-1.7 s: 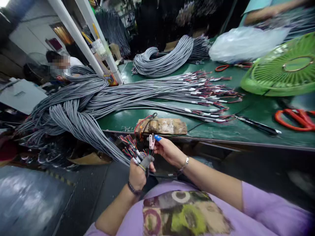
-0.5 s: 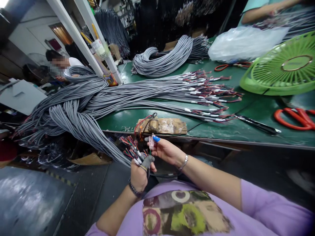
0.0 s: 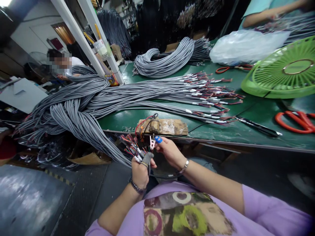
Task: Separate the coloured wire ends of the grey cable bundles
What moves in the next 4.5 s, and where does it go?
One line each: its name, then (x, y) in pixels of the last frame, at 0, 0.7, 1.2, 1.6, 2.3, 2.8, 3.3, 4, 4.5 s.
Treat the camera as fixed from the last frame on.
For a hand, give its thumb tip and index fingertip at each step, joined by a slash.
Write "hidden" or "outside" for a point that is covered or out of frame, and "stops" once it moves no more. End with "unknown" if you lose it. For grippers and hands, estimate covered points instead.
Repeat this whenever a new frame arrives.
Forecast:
left hand: (151, 152)/(153, 161) (151, 153)/(153, 162) (154, 159)/(156, 168) (150, 156)/(153, 165) (154, 153)/(155, 160) (152, 156)/(153, 163) (152, 153)/(152, 158) (153, 152)/(153, 159) (151, 156)/(152, 161)
right hand: (155, 137)/(155, 144) (155, 135)/(151, 141) (152, 155)/(155, 158) (154, 149)/(158, 153) (153, 134)/(150, 141) (160, 134)/(156, 143) (152, 136)/(150, 142) (153, 134)/(151, 141) (161, 136)/(155, 145)

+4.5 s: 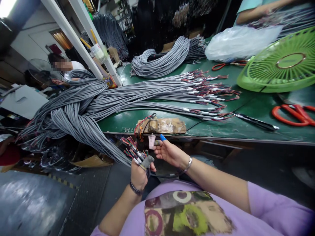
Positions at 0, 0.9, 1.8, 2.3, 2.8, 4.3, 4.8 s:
grey cable bundle with coloured wire ends: (92, 134) (89, 150) (92, 141) (92, 138) stops
left hand: (151, 156)/(152, 161) (165, 180)/(157, 165) (156, 166)/(157, 166) (153, 162)/(152, 166) (155, 165)/(154, 168) (155, 162)/(154, 169) (153, 161)/(153, 167)
right hand: (160, 135)/(155, 145) (156, 180)/(154, 172) (149, 175)/(152, 166) (150, 163)/(154, 161) (150, 165)/(156, 164) (154, 160)/(157, 161) (153, 159)/(157, 159)

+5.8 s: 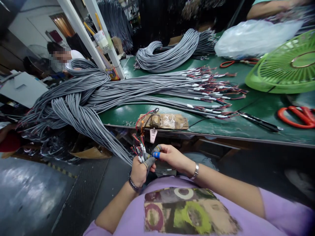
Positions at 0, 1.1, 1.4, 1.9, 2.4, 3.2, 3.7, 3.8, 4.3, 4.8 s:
left hand: (156, 156)/(154, 163) (152, 148)/(150, 152) (153, 148)/(150, 151) (154, 148)/(152, 151) (155, 148)/(153, 151) (152, 147)/(151, 152) (153, 147)/(152, 152) (153, 149)/(152, 153) (153, 147)/(152, 152) (152, 146)/(152, 150)
right hand: (152, 155)/(157, 156) (154, 130)/(152, 138) (154, 132)/(154, 139) (157, 130)/(153, 138) (156, 127)/(150, 134) stops

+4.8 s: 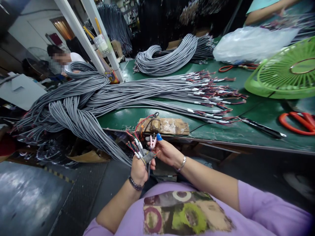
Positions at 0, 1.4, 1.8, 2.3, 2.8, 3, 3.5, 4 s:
left hand: (152, 152)/(152, 156) (152, 151)/(153, 158) (153, 152)/(153, 159) (158, 162)/(157, 169) (155, 159)/(156, 165) (155, 159)/(158, 167) (151, 160)/(155, 167) (150, 158)/(154, 164)
right hand: (156, 133)/(150, 141) (156, 134)/(151, 141) (156, 134)/(151, 140) (154, 159)/(156, 160) (158, 158)/(158, 155) (156, 159)/(159, 160) (153, 157)/(156, 159) (152, 159)/(156, 159)

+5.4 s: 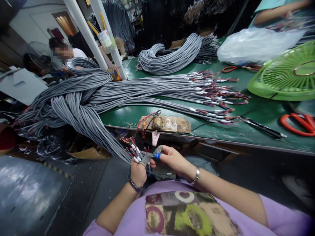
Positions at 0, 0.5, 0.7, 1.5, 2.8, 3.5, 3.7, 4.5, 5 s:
left hand: (150, 153)/(152, 159) (155, 157)/(155, 165) (155, 156)/(157, 165) (151, 153)/(152, 156) (153, 150)/(154, 157) (153, 147)/(154, 152) (154, 148)/(154, 154) (152, 147)/(153, 152) (152, 151)/(154, 156)
right hand: (153, 155)/(158, 156) (152, 155)/(154, 157) (153, 152)/(156, 156) (161, 134)/(158, 143) (156, 133)/(152, 137) (156, 129)/(152, 137) (158, 129)/(153, 137) (156, 132)/(152, 137) (160, 132)/(155, 139)

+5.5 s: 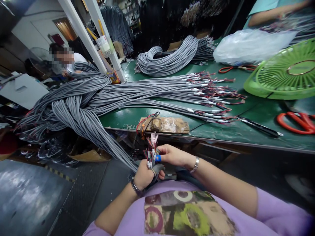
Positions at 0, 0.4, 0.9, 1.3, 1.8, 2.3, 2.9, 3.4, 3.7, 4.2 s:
left hand: (164, 164)/(164, 173) (153, 155)/(155, 160) (157, 162)/(158, 166) (151, 157)/(153, 160) (159, 164)/(159, 166) (153, 158)/(154, 161) (154, 152)/(155, 156) (155, 150)/(157, 155) (157, 151)/(158, 155) (154, 151)/(156, 157)
right hand: (153, 160)/(155, 161) (157, 152)/(159, 154) (150, 161)/(155, 162) (154, 156)/(158, 157) (152, 163)/(157, 161) (152, 154)/(157, 156) (154, 135)/(151, 142) (155, 131)/(151, 141) (157, 130)/(152, 139) (155, 134)/(152, 139)

